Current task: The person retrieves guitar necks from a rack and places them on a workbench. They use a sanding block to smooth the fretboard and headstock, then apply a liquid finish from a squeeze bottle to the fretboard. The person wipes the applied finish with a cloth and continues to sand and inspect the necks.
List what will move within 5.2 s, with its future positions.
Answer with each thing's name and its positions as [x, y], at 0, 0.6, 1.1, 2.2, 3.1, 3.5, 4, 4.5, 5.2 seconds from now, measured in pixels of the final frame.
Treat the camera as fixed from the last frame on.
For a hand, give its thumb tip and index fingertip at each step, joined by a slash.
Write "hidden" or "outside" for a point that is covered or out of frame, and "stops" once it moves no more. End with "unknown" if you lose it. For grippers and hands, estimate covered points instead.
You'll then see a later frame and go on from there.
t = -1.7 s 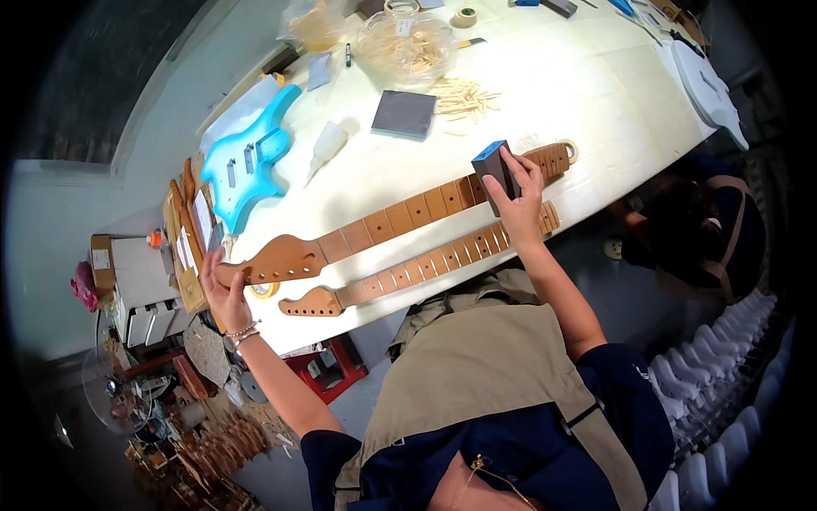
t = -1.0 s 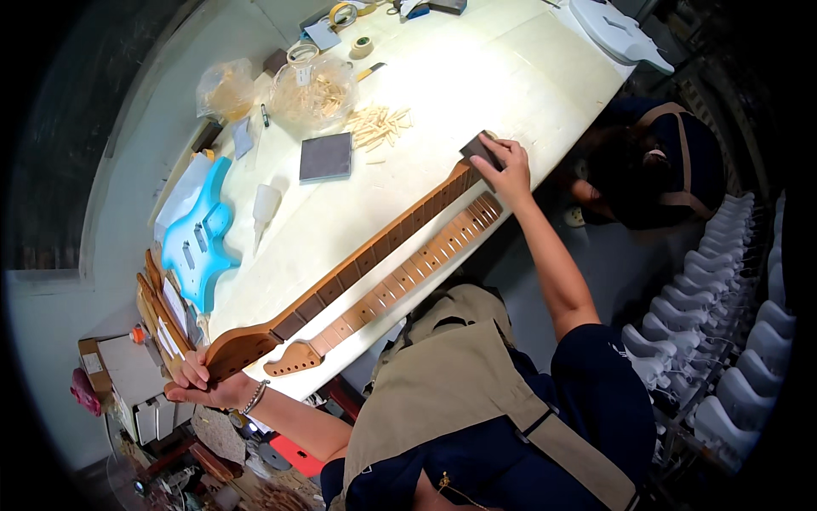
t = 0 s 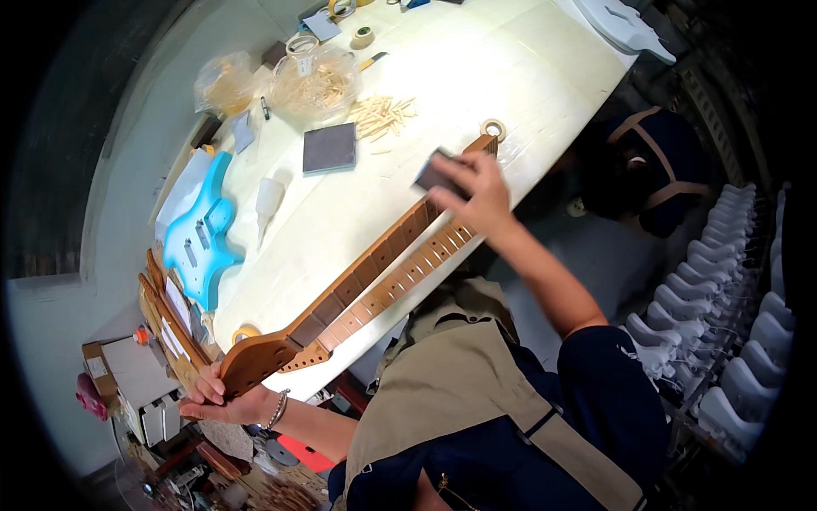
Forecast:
wooden guitar neck with wide headstock: [370, 268] [370, 228] [315, 278] [376, 253] [326, 259] stops
dark sanding block with blue end: [443, 176] [483, 131] [332, 256] [489, 81] stops
translucent squeeze bottle: [268, 202] [268, 202] [268, 202] [268, 202] [292, 200] [359, 246] [325, 290] [306, 291] [301, 295]
left hand: [181, 415]/[203, 402] [200, 372]/[202, 364] [208, 364]/[211, 358] [229, 363]/[233, 349] [279, 313]/[286, 319] [328, 301]/[303, 276] [332, 301]/[314, 279] [332, 301]/[313, 278] unknown
right hand: [435, 197]/[440, 164] [473, 140]/[481, 122] [334, 275]/[326, 237] [476, 91]/[477, 70] [309, 209]/[306, 169] [392, 236]/[370, 205] [328, 269]/[322, 283] [309, 283]/[300, 294] [301, 284]/[299, 303]

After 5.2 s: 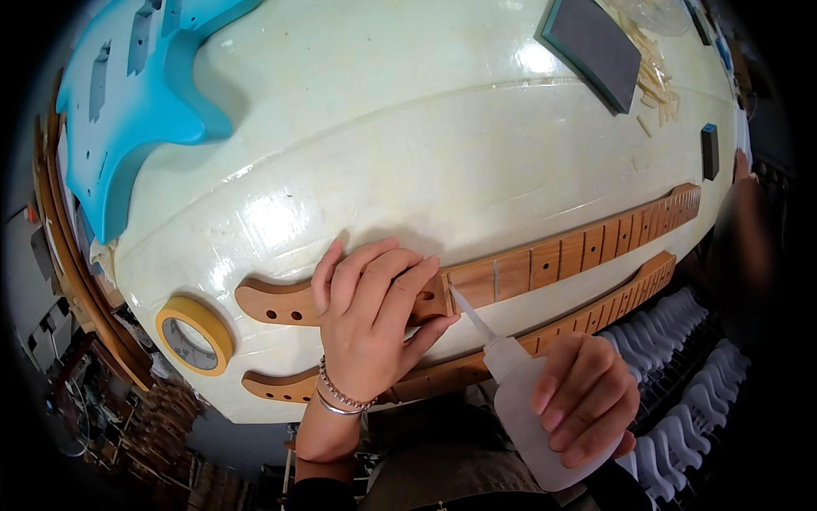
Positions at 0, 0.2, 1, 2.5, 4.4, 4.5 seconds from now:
wooden guitar neck: [472, 369] [472, 369] [472, 369] [471, 362] [521, 328] [521, 328]
translucent squeeze bottle: [536, 411] [538, 412] [549, 430] [634, 313] [528, 451] [528, 451]
right hand: [633, 442]/[570, 460] [634, 442]/[570, 460] [642, 451]/[599, 427] [693, 336]/[664, 253] [595, 479]/[535, 475] [596, 479]/[536, 475]

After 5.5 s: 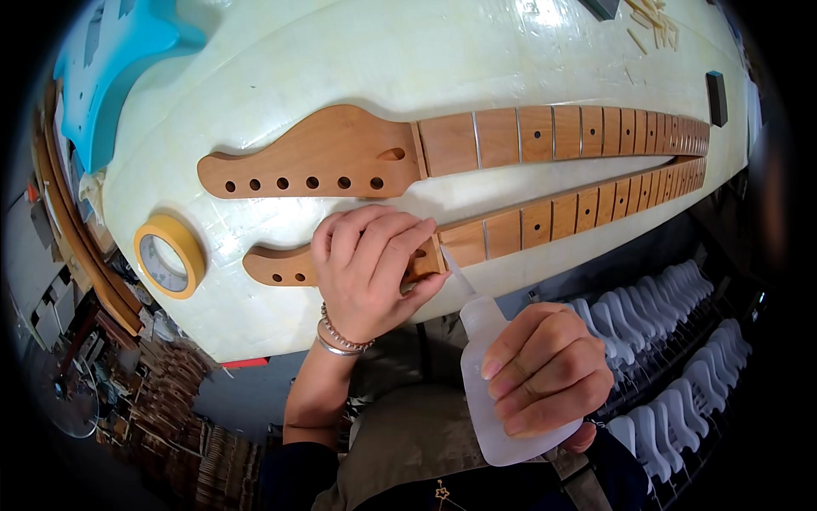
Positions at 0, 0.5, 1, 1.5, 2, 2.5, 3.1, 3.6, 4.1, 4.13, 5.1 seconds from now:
translucent squeeze bottle: [504, 383] [507, 381] [529, 381] [596, 326] [627, 155] outside outside stops
left hand: [441, 267]/[422, 225] [443, 268]/[423, 225] [433, 270]/[425, 226] [431, 277]/[431, 222] [437, 280]/[447, 227] [375, 327]/[374, 262] [275, 285]/[316, 240] [201, 287]/[214, 305] [106, 200]/[95, 194] [108, 194]/[97, 187] [103, 210]/[90, 215]
right hand: [610, 430]/[508, 416] [617, 432]/[511, 414] [622, 424]/[569, 394] [678, 333]/[650, 299] [680, 129]/[608, 100] outside [452, 29]/[353, 38] [585, 129]/[532, 108] [631, 153]/[606, 133] [631, 154]/[607, 136] [621, 42]/[627, 40]

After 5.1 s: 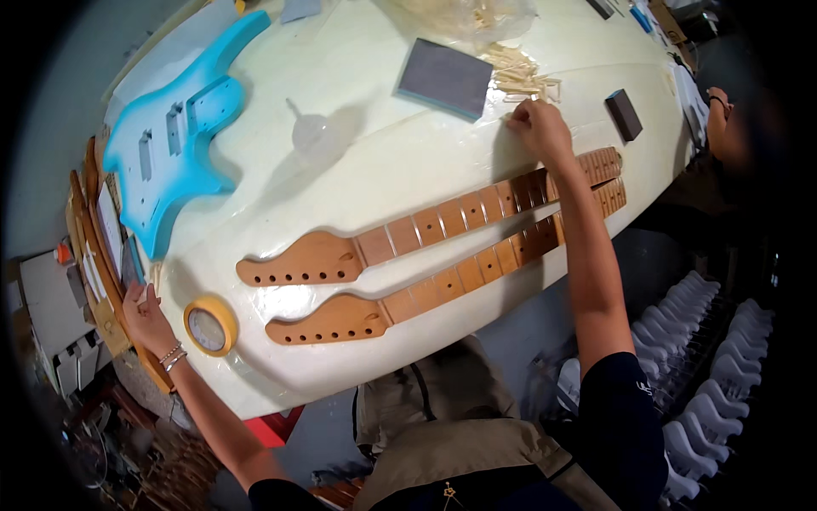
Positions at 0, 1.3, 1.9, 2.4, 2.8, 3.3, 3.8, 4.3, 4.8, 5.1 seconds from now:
small cream guitar nut: [513, 116] [363, 244] [367, 242] [365, 250] stops
small cream guitar nut: hidden hidden hidden hidden [522, 98] [428, 278] [399, 353] [388, 301] [388, 304] [389, 308]
left hand: [154, 285]/[142, 286] [364, 268]/[358, 235] [365, 267]/[358, 234] [366, 272]/[353, 233] [353, 297]/[308, 236] [368, 341]/[364, 333] [388, 350]/[389, 345] [387, 329]/[379, 296] [387, 327]/[380, 298] [391, 322]/[381, 298]
right hand: [515, 120]/[520, 115] [383, 272]/[378, 256] [385, 277]/[378, 256] [526, 119]/[528, 111] [520, 106]/[523, 102] [445, 263]/[446, 255] [405, 357]/[405, 346] [401, 322]/[399, 308] [402, 327]/[402, 307] [408, 313]/[407, 283]

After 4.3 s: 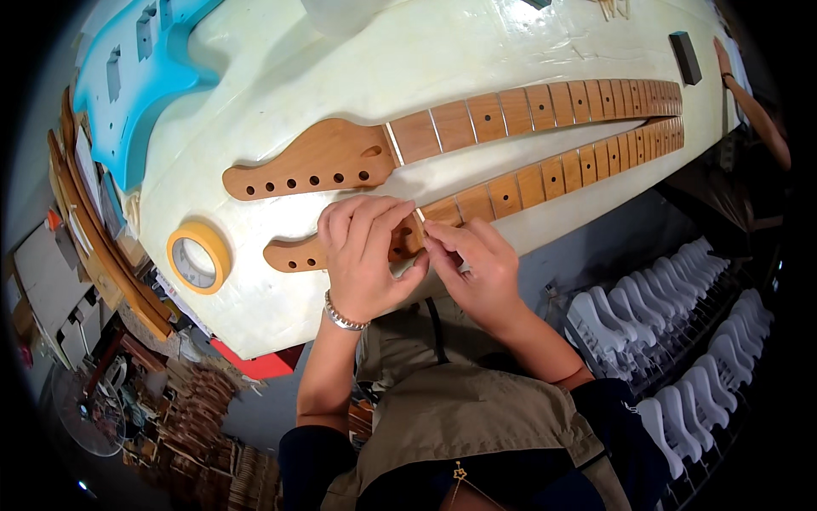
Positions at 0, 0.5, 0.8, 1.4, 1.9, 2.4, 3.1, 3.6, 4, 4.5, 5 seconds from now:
right hand: [436, 243]/[435, 226] [437, 250]/[441, 224] [446, 232]/[448, 193] [433, 229]/[436, 201] [432, 229]/[436, 202] [433, 231]/[437, 204] [427, 230]/[434, 204] [432, 227]/[437, 202] [429, 228]/[435, 200] [427, 228]/[431, 197] [426, 226]/[432, 186]

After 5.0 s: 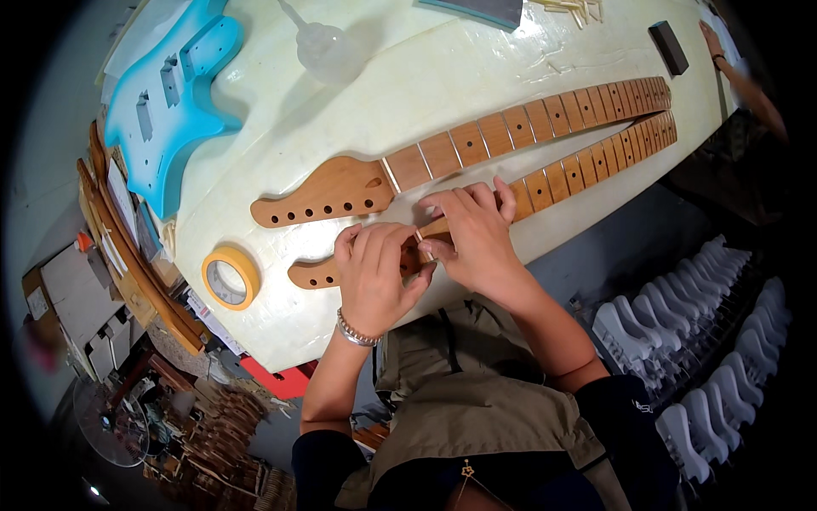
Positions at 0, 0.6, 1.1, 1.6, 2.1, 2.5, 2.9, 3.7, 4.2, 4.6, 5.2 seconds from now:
translucent squeeze bottle: [327, 52] [327, 52] [327, 52] [327, 52] [327, 52] [335, 50] [428, 238] [636, 156] [574, 220] [580, 238] [658, 255]
crumpled off-white wiping cloth: [167, 236] [167, 236] [167, 236] [167, 236] [167, 236] [167, 236] [167, 236] [167, 236] [149, 223] [467, 145] [650, 211]
left hand: [424, 265]/[414, 232] [424, 263]/[414, 228] [424, 262]/[414, 228] [423, 261]/[413, 227] [420, 264]/[400, 220] [373, 299]/[329, 274] [319, 274]/[313, 272] [219, 213]/[212, 206] [166, 235]/[160, 225] [478, 221]/[404, 110] [666, 245]/[643, 153]
right hand: [429, 243]/[430, 207] [429, 248]/[432, 212] [429, 246]/[431, 213] [430, 245]/[431, 213] [442, 229]/[443, 191] [318, 72]/[352, 9] [412, 288]/[385, 189] [634, 175]/[610, 129] [565, 244]/[546, 191] [581, 306]/[548, 210] [663, 317]/[631, 236]

